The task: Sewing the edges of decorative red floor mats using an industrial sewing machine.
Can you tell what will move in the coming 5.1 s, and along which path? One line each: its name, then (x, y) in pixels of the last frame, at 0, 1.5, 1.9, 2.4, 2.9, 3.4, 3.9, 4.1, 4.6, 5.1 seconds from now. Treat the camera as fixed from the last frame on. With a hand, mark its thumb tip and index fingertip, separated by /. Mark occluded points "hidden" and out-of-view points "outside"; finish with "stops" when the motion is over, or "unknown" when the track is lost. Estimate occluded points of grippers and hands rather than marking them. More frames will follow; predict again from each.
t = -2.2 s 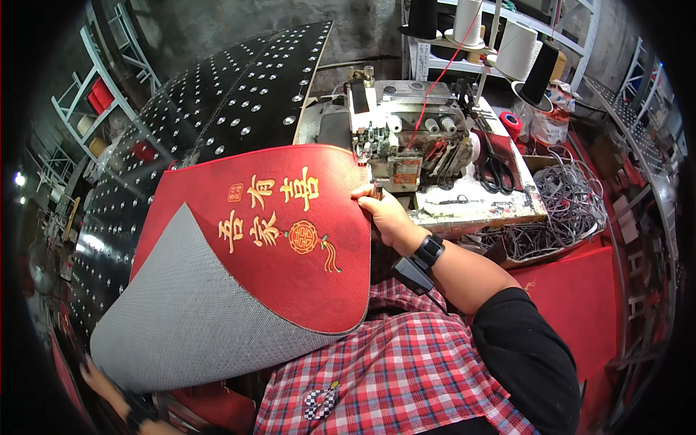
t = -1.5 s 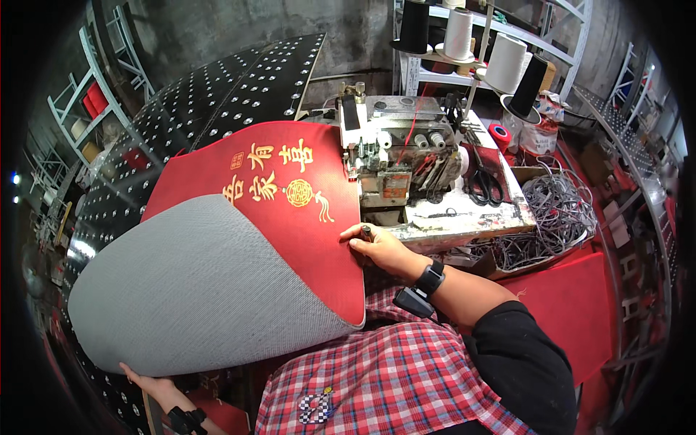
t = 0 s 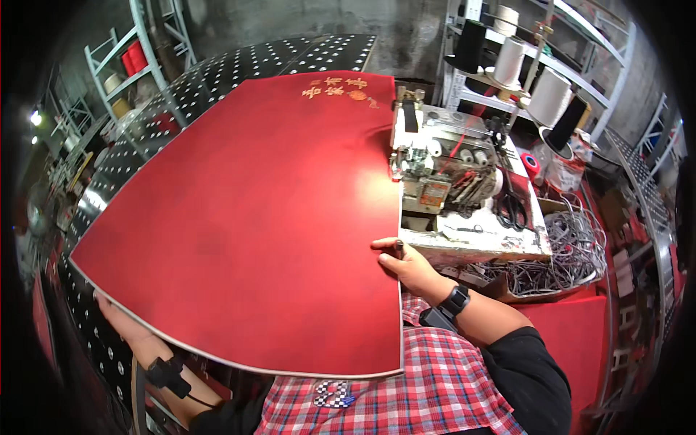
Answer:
red mat with gold corner lettering: (261, 212) (313, 122) (301, 115) (223, 200) (253, 243) (257, 260) (272, 220) (278, 205) (295, 167) (290, 144)
small dark thread snips: (398, 249) (415, 243) (412, 235) (382, 186) (405, 202) (402, 217) (402, 245) (403, 247) (405, 246) (418, 241)
left hand: (103, 284)/(116, 262) (197, 156)/(194, 158) (192, 156)/(192, 164) (119, 295)/(120, 263) (89, 301)/(102, 299) (126, 333)/(138, 328) (138, 280)/(145, 275) (143, 259)/(148, 255) (156, 206)/(160, 205) (175, 170)/(179, 176)
right hand: (379, 258)/(372, 247) (400, 243)/(399, 252) (397, 234)/(388, 233) (372, 188)/(370, 177) (387, 203)/(382, 194) (387, 224)/(381, 216) (385, 247)/(376, 242) (384, 249)/(377, 245) (386, 245)/(380, 245) (403, 238)/(400, 249)

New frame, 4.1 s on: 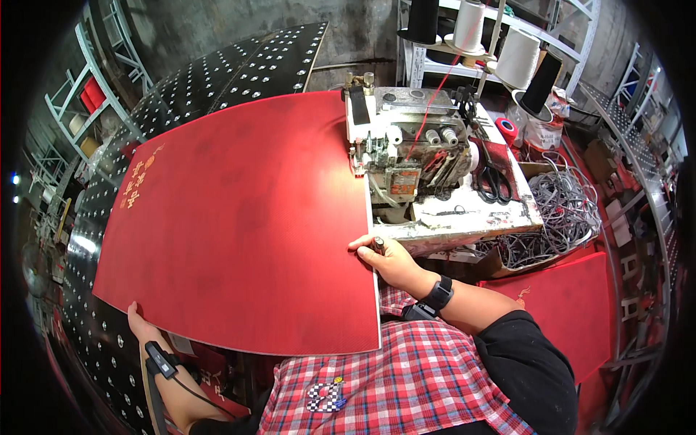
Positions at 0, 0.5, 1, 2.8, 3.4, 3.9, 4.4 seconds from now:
red mat with gold corner lettering: (245, 223) (254, 180) (253, 151) (219, 270) (229, 229) (221, 187) (258, 255)
small dark thread snips: (378, 246) (381, 245) (393, 238) (374, 212) (370, 254) (373, 236) (371, 253)
left hand: (132, 302)/(137, 295) (133, 246)/(137, 243) (145, 204)/(150, 208) (115, 387)/(120, 377) (123, 342)/(135, 323) (124, 288)/(137, 266) (95, 330)/(108, 299)
right hand: (359, 251)/(350, 248) (360, 247)/(353, 248) (377, 237)/(376, 249) (358, 222)/(354, 217) (354, 264)/(349, 262) (351, 247)/(349, 249) (353, 265)/(344, 260)

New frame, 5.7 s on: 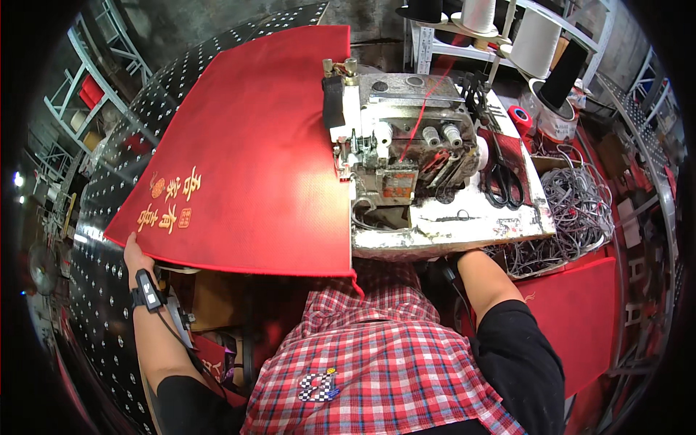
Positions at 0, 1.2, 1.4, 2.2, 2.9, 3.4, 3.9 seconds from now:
red mat with gold corner lettering: (256, 152) (213, 125) (202, 133) (206, 135) (206, 131) (198, 170) (265, 212)
small dark thread snips: hidden (519, 183) (395, 185) (309, 167) (285, 157) (291, 159) (334, 84)
left hand: (133, 231)/(138, 226) (121, 190)/(106, 192) (286, 179)/(290, 142) (297, 153)/(306, 131) (285, 163)/(299, 154) (221, 303)/(233, 288) (171, 331)/(162, 320)
right hand: (449, 233)/(450, 227) (508, 189)/(512, 183) (390, 191)/(384, 189) (317, 155)/(306, 174) (287, 165)/(296, 151) (273, 168)/(275, 176) (323, 132)/(332, 107)

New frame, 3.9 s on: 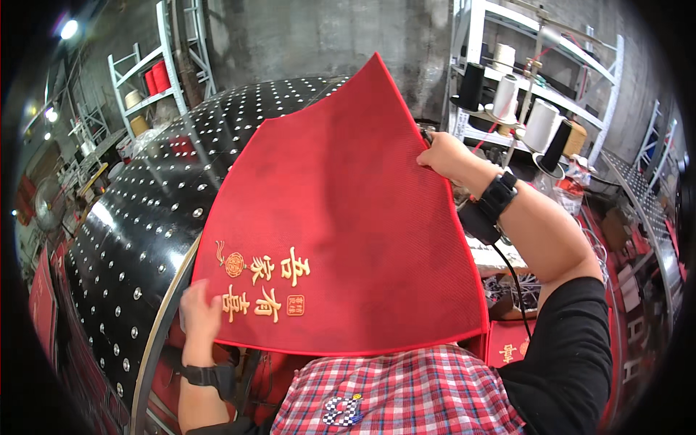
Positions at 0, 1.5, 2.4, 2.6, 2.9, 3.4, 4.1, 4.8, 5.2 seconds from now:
red mat with gold corner lettering: (337, 223) (561, 383) (557, 353) hidden hidden hidden hidden (555, 374) (556, 369)
red mat with gold medallion: hidden hidden hidden hidden hidden hidden hidden (271, 221) (419, 252)
small dark thread snips: (427, 137) outside (487, 373) (471, 346) (445, 302) hidden hidden (501, 364) (484, 342)
left hand: (218, 296)/(211, 283) (527, 324)/(534, 329) (391, 283)/(396, 275) (174, 269)/(175, 263) unknown
right hand: (418, 162)/(421, 151) outside (505, 388)/(511, 380) (490, 336)/(490, 327) (445, 302)/(439, 297) (440, 306)/(438, 301) (453, 295)/(449, 290) (498, 367)/(502, 365) (481, 348)/(491, 342)

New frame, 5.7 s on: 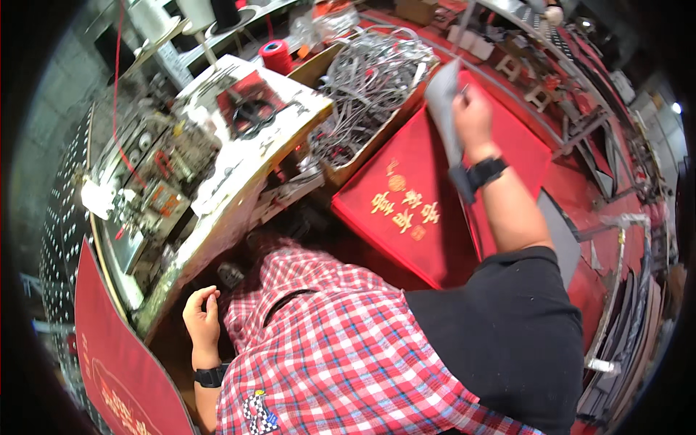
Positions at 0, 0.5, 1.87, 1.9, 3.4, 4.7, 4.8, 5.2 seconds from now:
red mat with gold corner lettering: (495, 141) (506, 140) (490, 170) (482, 173) (458, 164) (448, 148) stops
small dark thread snips: (463, 94) (594, 244) (548, 239) (543, 244) (374, 168) (331, 206) (304, 235) (167, 283)
left hand: (212, 296)/(213, 290) (295, 223)/(304, 224) (308, 242)/(311, 242) (307, 243)/(311, 243) (246, 313)/(249, 311) (238, 321)/(238, 318) (233, 346)/(230, 343) outside
right hand: (463, 98)/(464, 100) (589, 236)/(583, 234) (544, 234)/(549, 231) (538, 240)/(542, 237) (379, 165)/(378, 163) (330, 213)/(338, 208) (301, 242)/(313, 233) (163, 292)/(173, 290)

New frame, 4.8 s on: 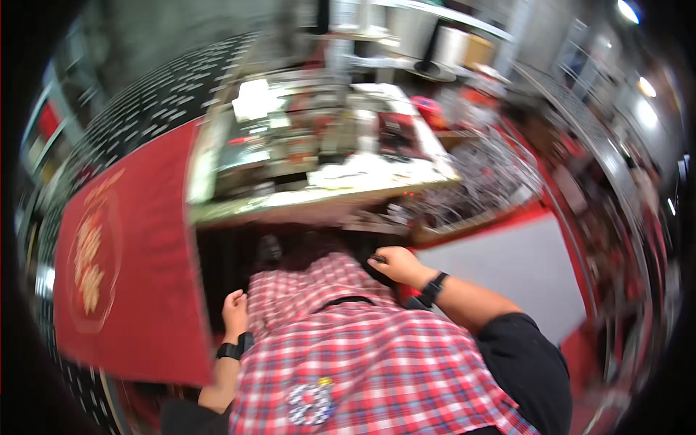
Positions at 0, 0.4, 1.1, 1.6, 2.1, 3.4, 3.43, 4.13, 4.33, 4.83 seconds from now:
red mat with gold medallion: (125, 256) (122, 274) (135, 304) (154, 283) (150, 260) (185, 175) (186, 172) (182, 143) (177, 139) (122, 189)
small dark thread snips: (377, 259) (248, 206) (257, 184) (269, 192) (281, 201) (337, 183) (341, 183) (467, 119) (398, 139) (248, 157)
trimmed grey edge strip: hidden hidden hidden hidden hidden (348, 150) (350, 149) (448, 109) hidden hidden
left hand: (240, 299)/(239, 295) (113, 365)/(104, 356) (99, 412)/(98, 405) (99, 394)/(101, 385) (96, 351)/(97, 344) (88, 231)/(91, 231) (89, 228)/(92, 229) (95, 199)/(102, 204) (96, 211)/(93, 209) unknown
right hand: (372, 262)/(383, 263) (240, 210)/(245, 217) (241, 187)/(237, 193) (262, 171)/(257, 178) (269, 201)/(266, 208) (344, 186)/(343, 178) (348, 185)/(347, 178) (460, 113)/(467, 115) (387, 141)/(389, 142) (237, 160)/(233, 158)

